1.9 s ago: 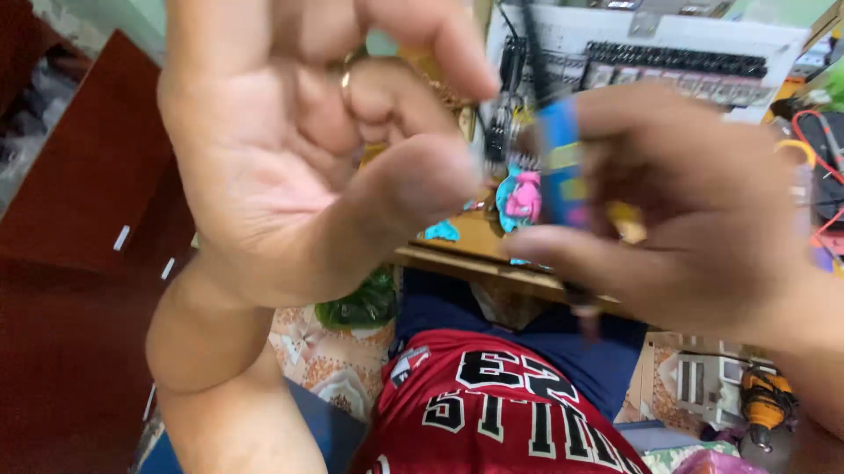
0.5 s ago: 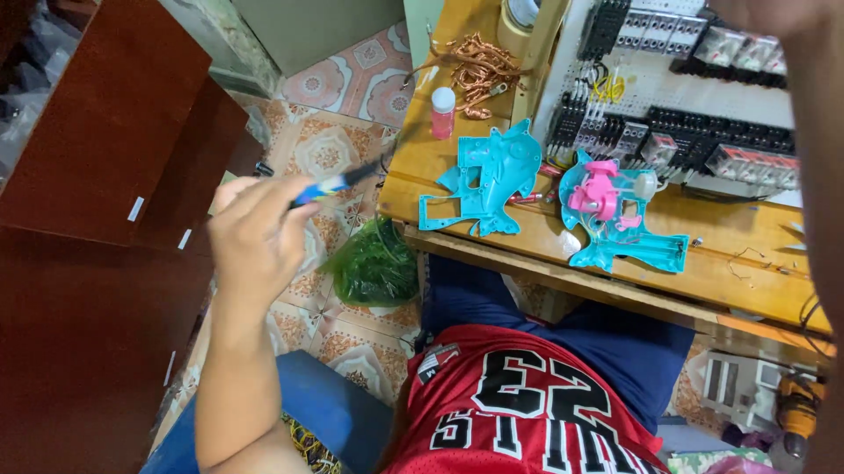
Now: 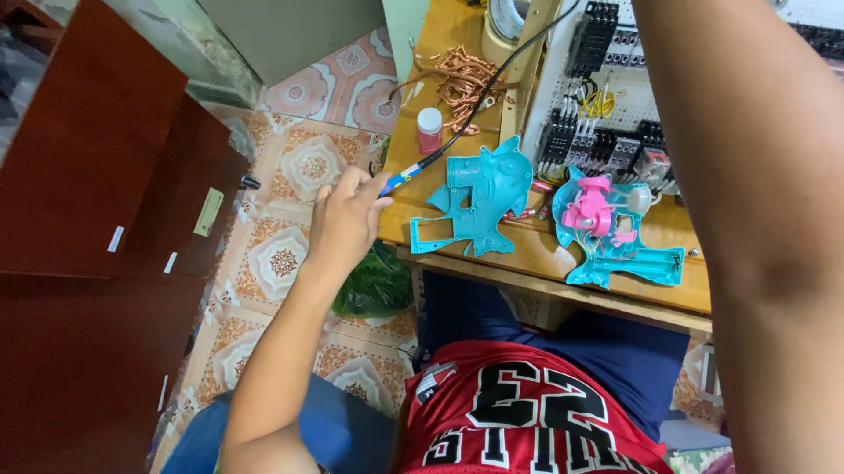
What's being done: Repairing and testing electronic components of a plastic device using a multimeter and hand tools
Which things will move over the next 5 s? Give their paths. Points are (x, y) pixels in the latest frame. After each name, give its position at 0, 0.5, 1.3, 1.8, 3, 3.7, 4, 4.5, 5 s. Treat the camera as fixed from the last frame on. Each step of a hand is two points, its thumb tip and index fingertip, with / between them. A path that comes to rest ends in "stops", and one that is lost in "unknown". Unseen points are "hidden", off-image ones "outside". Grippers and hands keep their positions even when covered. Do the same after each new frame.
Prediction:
blue-handled soldering iron: (382, 188) (393, 192) (378, 194) (383, 153) (398, 134) (396, 138) (388, 145) (389, 152) (380, 193)
empty teal plastic toy shell half: (480, 198) (480, 198) (480, 198) (473, 242) (473, 232) stops
left hand: (390, 200)/(387, 180) (392, 205)/(396, 186) (381, 203)/(392, 177) (374, 157)/(384, 141) (343, 157)/(355, 121) (352, 144)/(350, 133) (357, 146)/(349, 141) (351, 182)/(341, 161) (387, 223)/(371, 206)

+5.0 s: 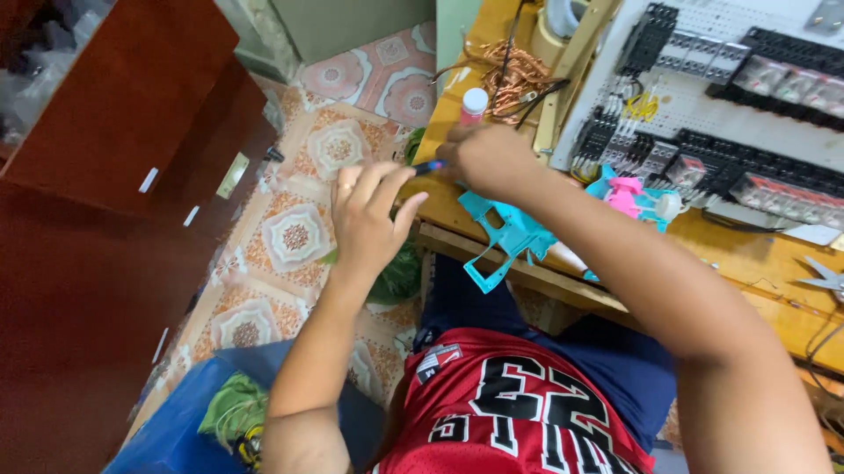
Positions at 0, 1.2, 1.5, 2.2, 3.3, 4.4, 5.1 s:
wooden drawer of tools: (547, 279) (547, 279) (547, 279) (547, 279) (598, 311) (601, 327) (603, 357)
left hand: (426, 193)/(414, 174) (420, 180)/(423, 167) (424, 177)/(424, 162) (465, 381)/(466, 362) (422, 259)/(418, 259) (412, 280)/(416, 286) (401, 331)/(385, 326)
right hand: (440, 174)/(455, 164) (522, 121)/(516, 121) (537, 117)/(523, 111) (664, 440)/(649, 423) (783, 385)/(743, 361) (747, 420)/(731, 405) (732, 473)/(732, 464)

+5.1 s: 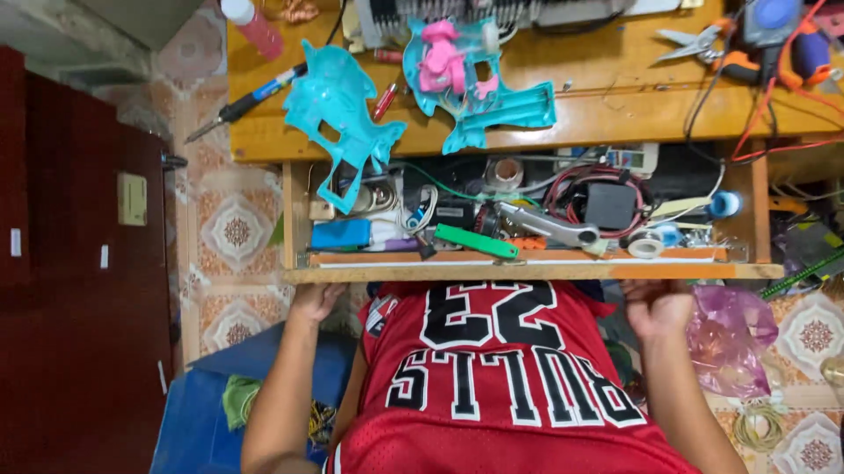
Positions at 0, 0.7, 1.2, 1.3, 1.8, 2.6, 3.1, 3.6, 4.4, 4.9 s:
thin green wire: (442, 184) (442, 184) (442, 184) (456, 191) (501, 205) (612, 105) (615, 94) (534, 156) (557, 173) (558, 173)
left hand: (337, 273)/(322, 275) (380, 281)/(377, 251) (473, 285)/(475, 259) (479, 305)/(482, 278) (451, 241)/(440, 202) (526, 178)/(534, 164) (536, 159)/(537, 146) (527, 163)/(538, 155) (563, 185)/(575, 185) (548, 186)/(561, 184)
right hand: (668, 271)/(665, 263) (520, 218)/(509, 193) (493, 210)/(493, 196) (494, 213)/(500, 200) (553, 203)/(549, 208) (711, 94)/(714, 98) (548, 160)/(547, 143) (540, 157)/(533, 151) (563, 155)/(553, 168) (564, 166)/(552, 168)

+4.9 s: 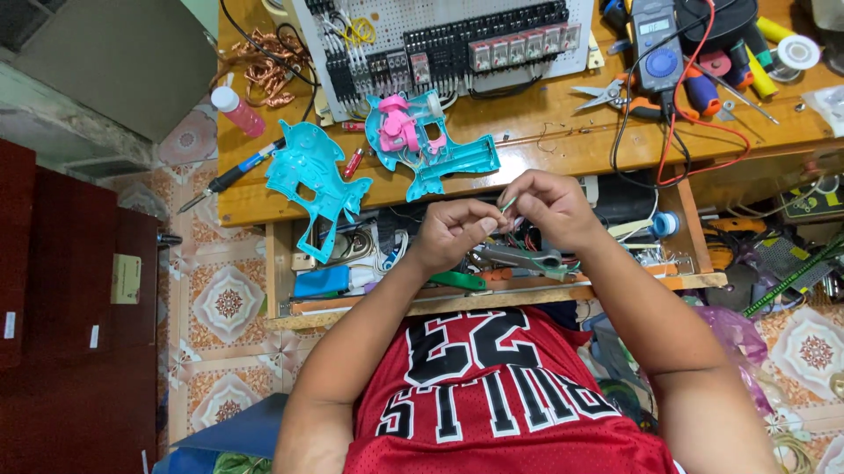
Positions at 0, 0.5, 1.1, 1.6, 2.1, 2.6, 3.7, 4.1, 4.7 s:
thin green wire: (506, 207) (495, 214) (491, 218) (493, 219) (491, 231) (495, 237) (383, 284) (384, 276) (448, 244)
left hand: (500, 218)/(510, 215) (495, 219)/(499, 217) (490, 224)/(489, 215) (492, 220)/(497, 219) (509, 238)/(468, 255) (503, 258)/(446, 260) (400, 270)/(398, 286) (399, 269)/(396, 282) (445, 250)/(436, 254)
right hand: (512, 201)/(504, 204) (497, 208)/(498, 212) (495, 211)/(502, 220) (496, 210)/(503, 221) (493, 226)/(504, 248) (535, 162)/(538, 190) (216, 141)/(210, 133) (288, 243)/(293, 242) (459, 249)/(444, 237)

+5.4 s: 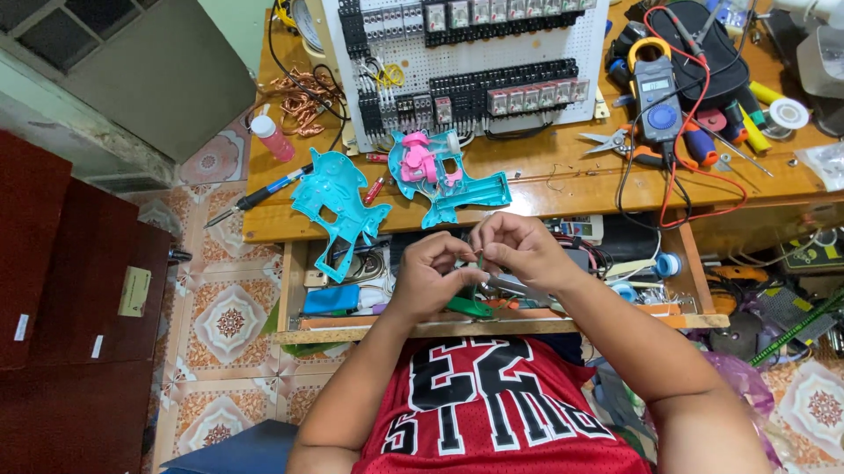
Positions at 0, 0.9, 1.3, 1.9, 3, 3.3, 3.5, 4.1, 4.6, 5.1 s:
thin green wire: (477, 261) (497, 234) (486, 236) (487, 256) (506, 233) (496, 238) (492, 239) (491, 251) (517, 252) (440, 264)
left hand: (492, 273)/(478, 261) (504, 239)/(482, 251) (479, 239)/(485, 236) (504, 268)/(465, 272) (482, 233)/(492, 230) (481, 231)/(490, 231) (479, 232)/(489, 234) (503, 248)/(479, 267) (522, 258)/(494, 272) (442, 257)/(436, 245)
right hand: (480, 250)/(483, 247) (503, 212)/(507, 216) (489, 229)/(491, 223) (489, 236)/(488, 245) (507, 209)/(508, 208) (499, 220)/(496, 208) (498, 225)/(493, 217) (497, 230)/(495, 235) (537, 184)/(535, 188) (483, 216)/(477, 200)

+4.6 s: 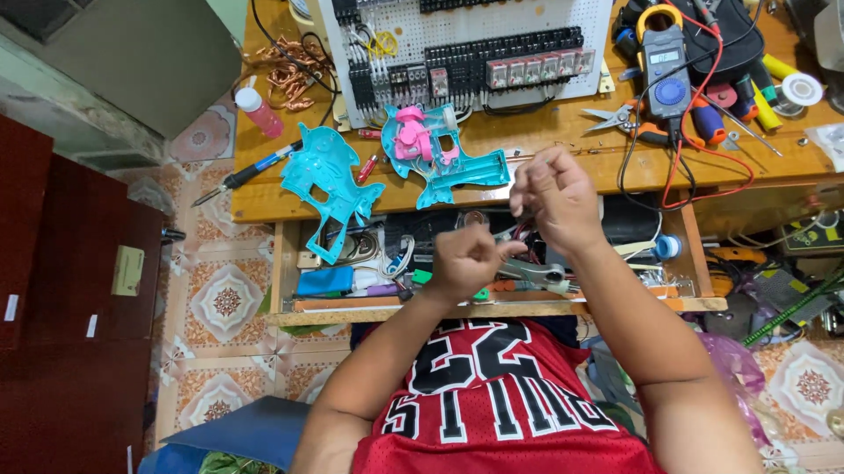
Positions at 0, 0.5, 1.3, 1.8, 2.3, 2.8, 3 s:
thin green wire: (517, 233) (437, 246) (393, 261) (410, 250) (487, 246) (490, 215) (488, 213)
left hand: (522, 239)/(493, 254) (439, 239)/(433, 226) (397, 262)/(399, 255) (411, 240)/(412, 237) (468, 246)/(472, 240) (479, 239)/(489, 234) (481, 238)/(488, 233)
right hand: (539, 161)/(537, 165) (482, 195)/(476, 178) (215, 142)/(201, 128) (422, 271)/(416, 228) (495, 243)/(488, 240) (492, 225)/(497, 215) (491, 240)/(485, 223)

